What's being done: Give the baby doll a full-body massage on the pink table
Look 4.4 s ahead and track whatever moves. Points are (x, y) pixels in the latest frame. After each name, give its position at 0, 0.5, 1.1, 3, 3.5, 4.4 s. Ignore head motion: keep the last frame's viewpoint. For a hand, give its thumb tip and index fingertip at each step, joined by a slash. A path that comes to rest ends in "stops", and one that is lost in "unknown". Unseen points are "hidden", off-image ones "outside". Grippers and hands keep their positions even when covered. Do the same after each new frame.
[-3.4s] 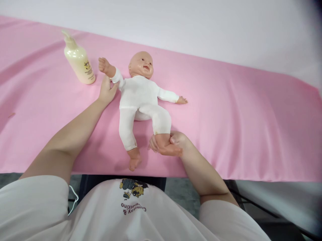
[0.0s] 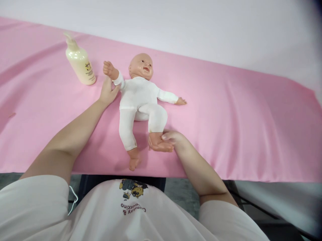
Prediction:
left hand: (120, 84)/(118, 76) (114, 79)/(113, 75) (123, 88)/(125, 78) (122, 86)/(121, 74) (127, 93)/(132, 85) (114, 82)/(108, 81)

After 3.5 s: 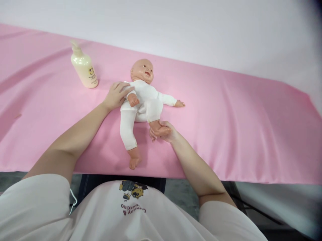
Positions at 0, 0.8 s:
left hand: (128, 96)/(133, 89) (116, 86)/(110, 84)
right hand: (156, 122)/(156, 133) (152, 132)/(148, 141)

